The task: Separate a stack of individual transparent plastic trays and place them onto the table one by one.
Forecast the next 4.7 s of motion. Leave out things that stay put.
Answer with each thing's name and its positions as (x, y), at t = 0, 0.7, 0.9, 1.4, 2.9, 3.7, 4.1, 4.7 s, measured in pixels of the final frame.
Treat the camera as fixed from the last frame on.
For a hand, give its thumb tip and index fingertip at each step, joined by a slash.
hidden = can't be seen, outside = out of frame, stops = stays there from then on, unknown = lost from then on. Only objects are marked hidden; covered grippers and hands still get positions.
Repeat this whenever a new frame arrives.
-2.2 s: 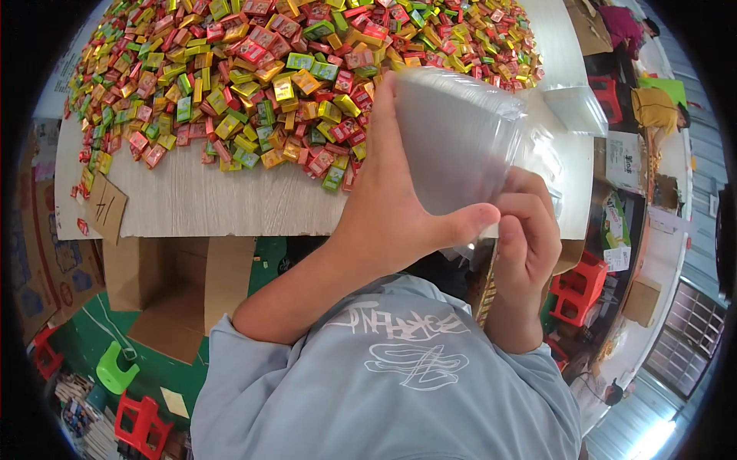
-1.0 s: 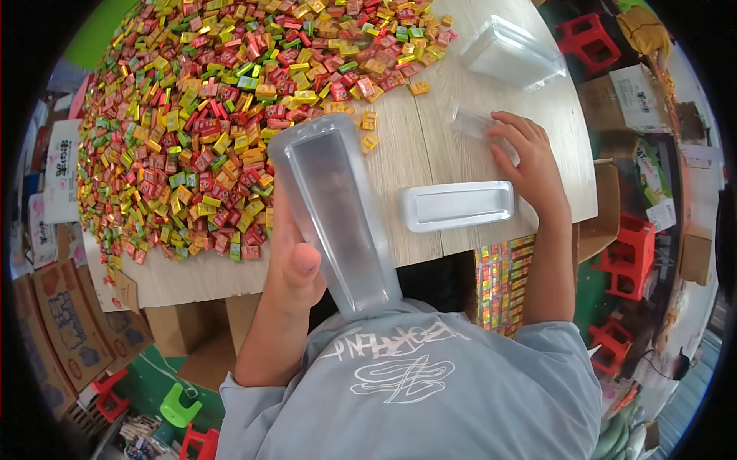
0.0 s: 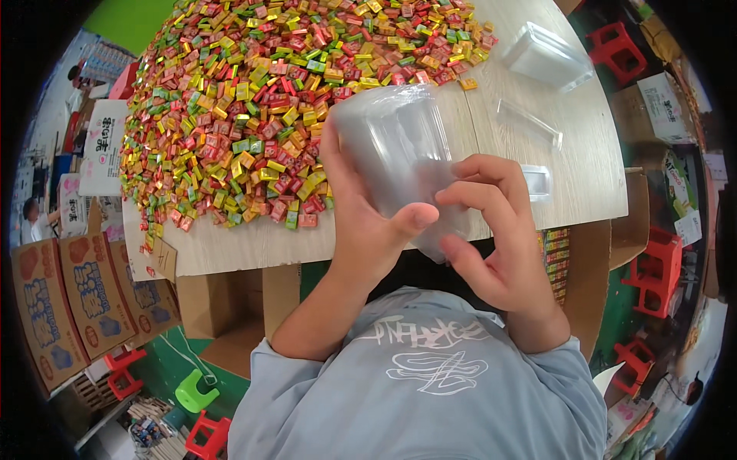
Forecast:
tall stack of clear plastic trays: (397, 161) (374, 158) (393, 154) (424, 145) (391, 157) (417, 164) (374, 151) (416, 140)
left hand: (436, 213)/(338, 110) (370, 170)/(326, 119) (392, 164)/(346, 111) (476, 198)/(348, 100) (398, 190)/(354, 119) (452, 214)/(364, 116) (392, 185)/(331, 124) (451, 185)/(372, 105)
right hand: (452, 243)/(448, 201) (554, 148)/(545, 129) (547, 148)/(539, 134) (495, 241)/(505, 171) (541, 149)/(529, 131) (492, 213)/(480, 179) (548, 146)/(537, 128) (537, 142)/(531, 125)

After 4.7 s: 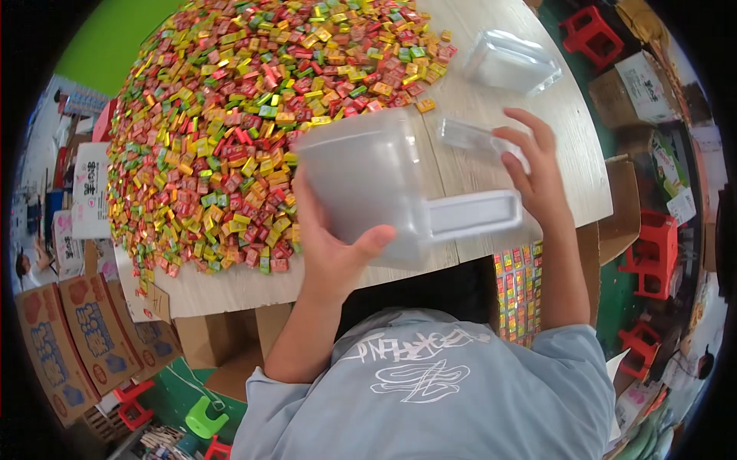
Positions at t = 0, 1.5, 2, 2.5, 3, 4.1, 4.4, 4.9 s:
tall stack of clear plastic trays: (364, 184) (361, 190) (338, 178) (389, 184) (386, 182) (417, 191) (423, 194) (450, 199)
thin stack of clear plastic trays: (474, 137) (474, 137) (468, 128) (490, 137) stops
left hand: (398, 232)/(322, 149) (409, 237)/(309, 154) (377, 212)/(296, 154) (431, 233)/(342, 144) (430, 230)/(339, 143) (460, 247)/(357, 141) (463, 244)/(372, 152) (494, 244)/(394, 155)
right hand: (504, 158)/(496, 140) (511, 171)/(495, 153) (487, 152)/(482, 136) (452, 243)/(445, 194) (453, 235)/(443, 189) (483, 221)/(464, 209) (493, 221)/(477, 213) (503, 226)/(488, 218)

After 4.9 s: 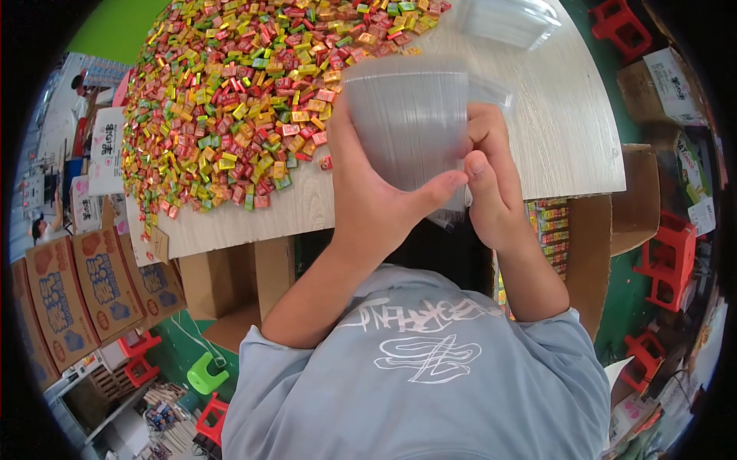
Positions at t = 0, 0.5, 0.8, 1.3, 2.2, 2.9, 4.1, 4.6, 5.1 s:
tall stack of clear plastic trays: (409, 127) (425, 129) (395, 131) (286, 158) (298, 147) (397, 127) (290, 138) (295, 133) (314, 139)
thin stack of clear plastic trays: (488, 95) (488, 95) (488, 95) (488, 95) (456, 78) (485, 81) (460, 82) (426, 77) (426, 77)
left hand: (460, 178)/(358, 89) (455, 189)/(356, 89) (430, 196)/(335, 96) (320, 196)/(269, 129) (320, 183)/(278, 119) (437, 186)/(352, 95) (304, 169)/(268, 109) (329, 171)/(272, 101) (344, 199)/(287, 109)
right hand: (466, 154)/(456, 152) (486, 144)/(465, 158) (455, 141)/(441, 157) (352, 159)/(340, 150) (470, 97)/(467, 81) (432, 212)/(441, 162) (481, 105)/(483, 91) (418, 155)/(424, 117) (357, 212)/(357, 167)

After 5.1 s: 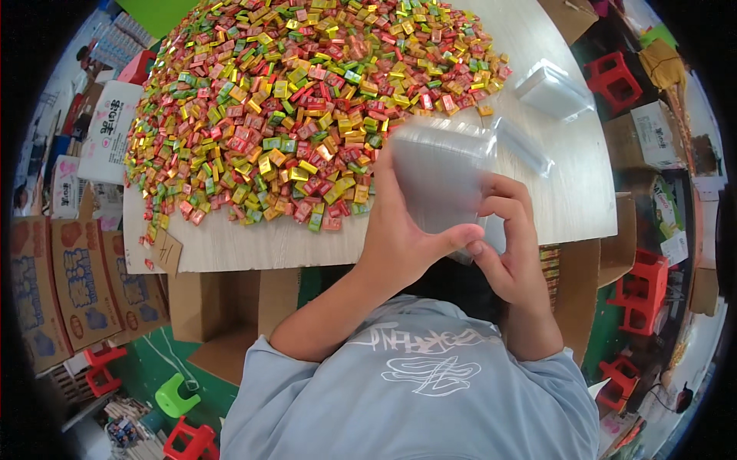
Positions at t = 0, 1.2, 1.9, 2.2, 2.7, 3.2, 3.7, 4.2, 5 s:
tall stack of clear plastic trays: (443, 175) (469, 185) (439, 190) (418, 194) (381, 202) (436, 202) (482, 192) (480, 178) (482, 192)
medium stack of clear plastic trays: (486, 236) (486, 236) (486, 236) (486, 236) (487, 205) (520, 232) stops
thin stack of clear plastic trays: (524, 146) (509, 138) (551, 143) (563, 156) (563, 156) (563, 156) (563, 156) (559, 147) (569, 156)
left hand: (481, 235)/(406, 136) (502, 223)/(435, 145) (470, 221)/(402, 146) (447, 230)/(383, 150) (409, 239)/(353, 160) (469, 256)/(406, 157) (514, 239)/(442, 146) (516, 217)/(437, 133) (524, 251)/(457, 146)
right hand: (470, 246)/(478, 208) (524, 165)/(525, 148) (553, 171)/(554, 151) (528, 222)/(541, 186) (504, 221)/(509, 200) (463, 279)/(490, 228) (528, 252)/(526, 224) (563, 171)/(564, 156) (497, 262)/(512, 216)

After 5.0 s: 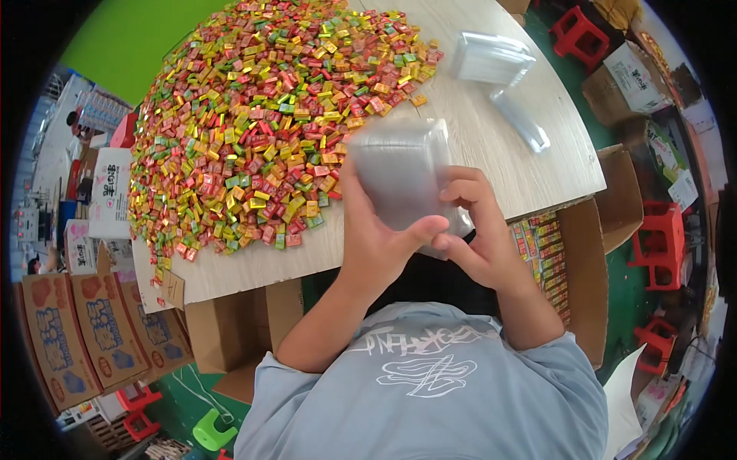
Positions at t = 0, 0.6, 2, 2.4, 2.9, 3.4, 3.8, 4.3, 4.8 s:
tall stack of clear plastic trays: (398, 178) (394, 173) (385, 178) (314, 171) (370, 150) (391, 177) (296, 174) (356, 147) (432, 170)
thin stack of clear plastic trays: (521, 121) (521, 121) (521, 121) (521, 121) (521, 121) (521, 121) (521, 121) (508, 108) (518, 121)
left hand: (450, 224)/(370, 143) (440, 212)/(358, 137) (429, 221)/(352, 142) (339, 191)/(282, 153) (398, 175)/(328, 128) (436, 223)/(356, 140) (317, 195)/(267, 159) (385, 168)/(323, 130) (467, 214)/(393, 130)
right hand: (436, 244)/(443, 193) (474, 209)/(466, 185) (440, 235)/(433, 197) (538, 133)/(535, 117) (518, 150)/(523, 126) (445, 234)/(440, 205) (535, 130)/(534, 112) (521, 135)/(522, 119) (480, 211)/(493, 170)

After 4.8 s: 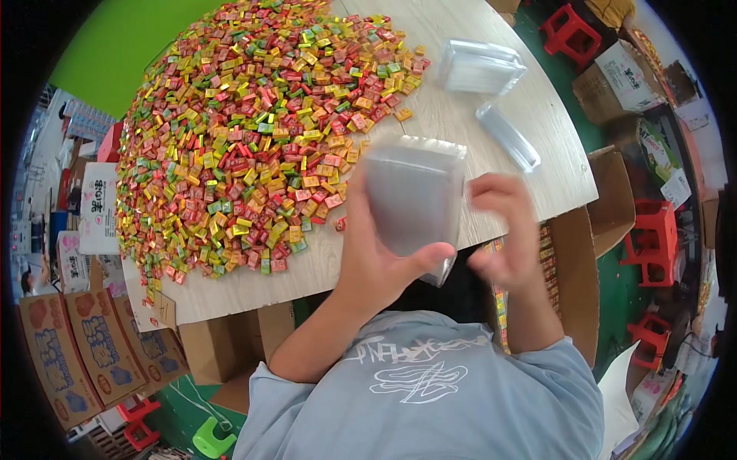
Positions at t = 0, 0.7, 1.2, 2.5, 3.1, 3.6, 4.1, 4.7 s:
tall stack of clear plastic trays: (415, 201) (371, 217) (308, 199) (369, 219) (382, 208) (399, 199) (343, 204) (327, 203)
thin stack of clear plastic trays: (508, 137) (508, 137) (505, 128) (495, 132) (495, 132) (495, 132) (491, 126) (493, 157)
left hand: (450, 249)/(373, 156) (407, 266)/(332, 179) (329, 221)/(272, 177) (403, 265)/(342, 181) (424, 253)/(341, 175) (449, 242)/(359, 161) (378, 230)/(300, 169) (371, 235)/(291, 171)
right hand: (465, 240)/(478, 196) (426, 262)/(413, 227) (523, 152)/(521, 137) (402, 275)/(407, 227) (412, 276)/(419, 216) (486, 234)/(477, 207) (497, 148)/(502, 130) (504, 177)/(501, 150)

